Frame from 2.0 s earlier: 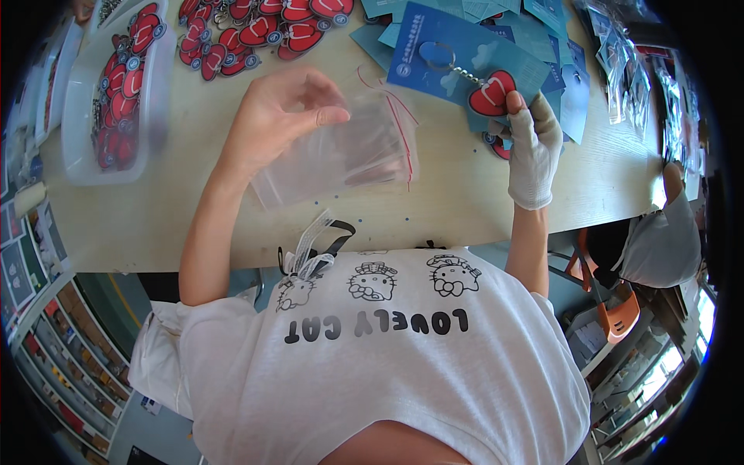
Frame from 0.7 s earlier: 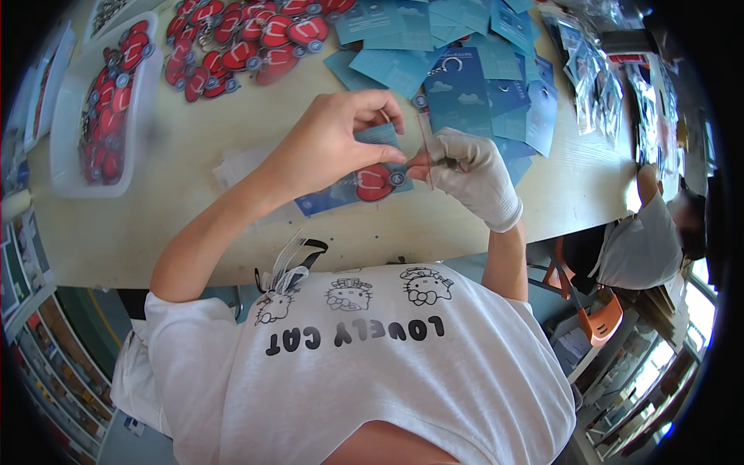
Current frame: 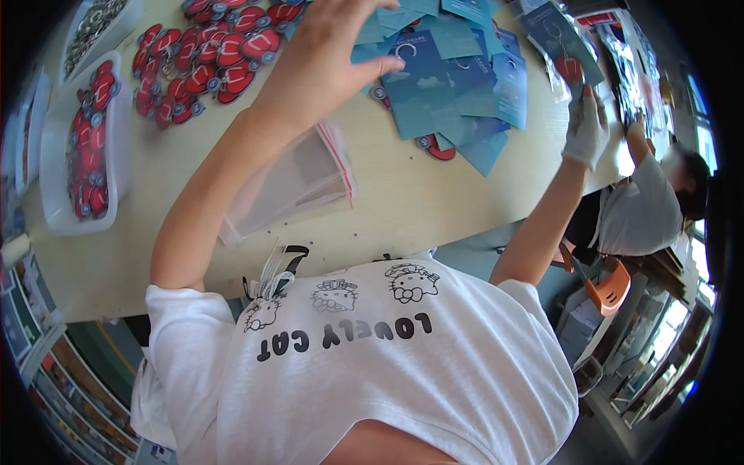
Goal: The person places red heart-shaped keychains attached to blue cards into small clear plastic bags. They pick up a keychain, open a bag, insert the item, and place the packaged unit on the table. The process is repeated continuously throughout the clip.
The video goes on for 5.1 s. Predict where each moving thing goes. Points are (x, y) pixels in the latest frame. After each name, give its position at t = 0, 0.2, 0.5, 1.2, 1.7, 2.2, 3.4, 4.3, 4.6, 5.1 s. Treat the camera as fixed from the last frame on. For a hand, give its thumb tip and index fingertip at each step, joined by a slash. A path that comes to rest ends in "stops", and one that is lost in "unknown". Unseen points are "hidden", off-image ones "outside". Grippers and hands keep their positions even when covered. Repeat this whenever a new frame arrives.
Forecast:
blue card with red heart keychain: (563, 49) (538, 50) stops
clear plastic bag: (563, 49) (540, 56) stops
blue card with red heart keychain: (418, 84) (418, 84) (425, 83) (393, 52) (418, 56) (399, 81) (349, 136) (317, 173) (320, 167) (285, 143)
clear plastic bag: hidden hidden hidden (288, 183) (276, 183) (273, 178) (288, 178) (318, 173) (327, 166) (297, 142)
left hand: (397, 46)/(396, 2) (382, 95)/(400, 54) (385, 84)/(392, 48) (379, 29)/(379, 32) (282, 160)/(269, 131) (263, 142)/(252, 137) (317, 145)/(314, 139) (351, 159)/(342, 149) (364, 150)/(356, 140) (352, 125)/(340, 125)
right hand: (589, 92)/(584, 88) (552, 85)/(582, 95) (447, 102)/(461, 89) (434, 98)/(416, 80) (448, 91)/(451, 76) (436, 108)/(435, 86) (393, 130)/(380, 114) (391, 169)/(388, 167) (386, 152)/(383, 128) (423, 121)/(363, 139)

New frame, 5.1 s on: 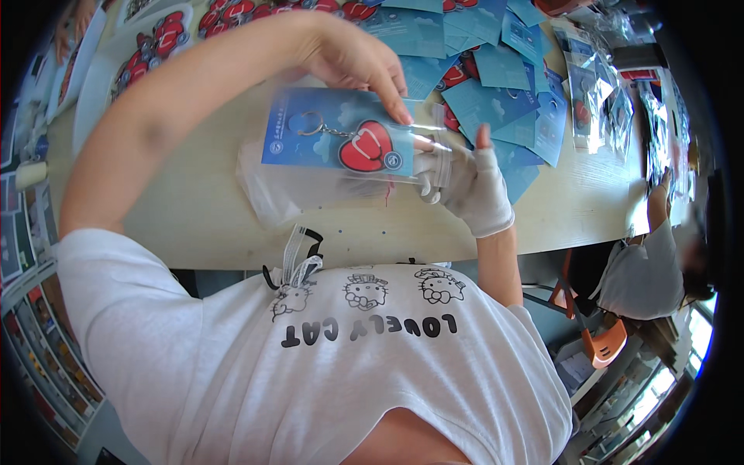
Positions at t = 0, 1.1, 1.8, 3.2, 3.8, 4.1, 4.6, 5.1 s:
blue card with red heart keychain: (337, 131) (582, 104) stops
clear plastic bag: (349, 133) (582, 106) stops
blue card with red heart keychain: (491, 106) (509, 123) (450, 87) (468, 83) (442, 108) (452, 97) (427, 117) (416, 132)
clear plastic bag: hidden hidden (332, 168) (320, 162) (317, 162) (310, 156) (308, 168) (313, 167)
left hand: (406, 128)/(392, 126) (461, 129)/(466, 113) (461, 94)/(458, 81) (333, 146)/(320, 118) (316, 133)/(312, 122) (307, 120)/(308, 114) (300, 134)/(298, 141) (293, 162)/(285, 167)
right hand: (470, 137)/(410, 144) (547, 131)/(551, 114) (484, 120)/(508, 89) (500, 119)/(491, 122) (476, 136)/(474, 125) (488, 127)/(482, 120) (468, 142)/(464, 131) (454, 143)/(449, 131)

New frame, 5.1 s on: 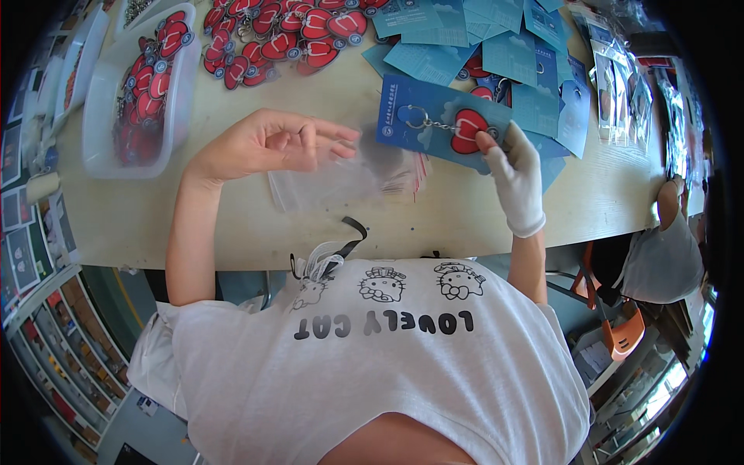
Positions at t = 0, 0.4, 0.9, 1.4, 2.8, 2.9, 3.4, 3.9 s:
blue card with red heart keychain: (444, 123) (447, 132) (425, 149) (370, 180) (618, 96) (618, 96) (618, 96) hidden
clear plastic bag: (339, 165) (339, 157) (358, 168) (375, 179) (617, 97) (617, 97) (617, 97) hidden
blue card with red heart keychain: hidden hidden hidden hidden (587, 110) (574, 109) (542, 80) (504, 64)
left hand: (317, 159)/(309, 164) (353, 134)/(342, 137) (400, 148)/(393, 133) (423, 157)/(423, 143) (557, 145)/(556, 120) (569, 118)/(558, 96) (530, 30)/(538, 40) (408, 87)/(383, 46)
right hand: (483, 136)/(478, 122) (492, 138)/(482, 127) (475, 148)/(463, 132) (454, 166)/(436, 155) (590, 133)/(601, 125) (588, 138)/(595, 121) (544, 166)/(563, 150) (539, 121)/(530, 105)

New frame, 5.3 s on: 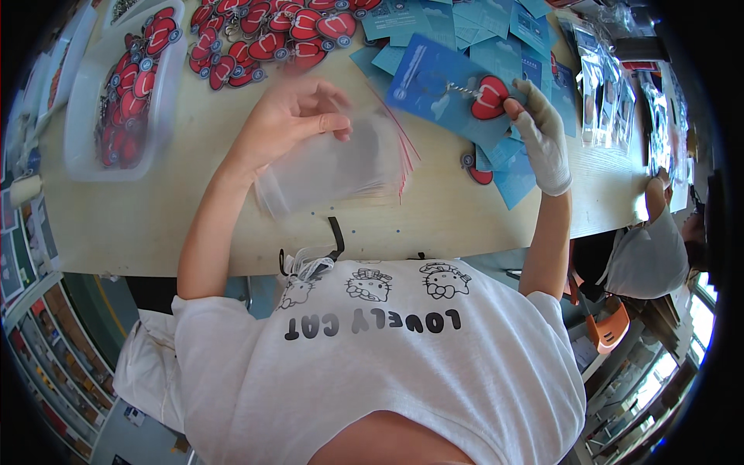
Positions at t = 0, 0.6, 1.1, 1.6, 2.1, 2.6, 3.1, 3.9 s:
blue card with red heart keychain: (453, 93) (452, 108) (441, 160) (393, 151) (373, 163) (445, 164) (606, 95) (606, 95)
clear plastic bag: (328, 157) (327, 156) (331, 171) (350, 162) (376, 163) (449, 164) (606, 98) (606, 98)
blue card with red heart keychain: hidden hidden hidden hidden hidden (526, 98) (526, 98) (535, 82)
left hand: (344, 121)/(348, 109) (357, 116)/(370, 90) (380, 144)/(391, 113) (361, 167)/(358, 132) (398, 169)/(404, 132) (467, 169)/(481, 104) (473, 123)/(478, 108) (536, 109)/(528, 89)
right hand: (514, 109)/(509, 82) (509, 107)/(498, 94) (494, 139)/(476, 113) (453, 140)/(439, 109) (447, 150)/(435, 136) (483, 167)/(475, 145) (546, 117)/(556, 118) (563, 113)/(561, 97)

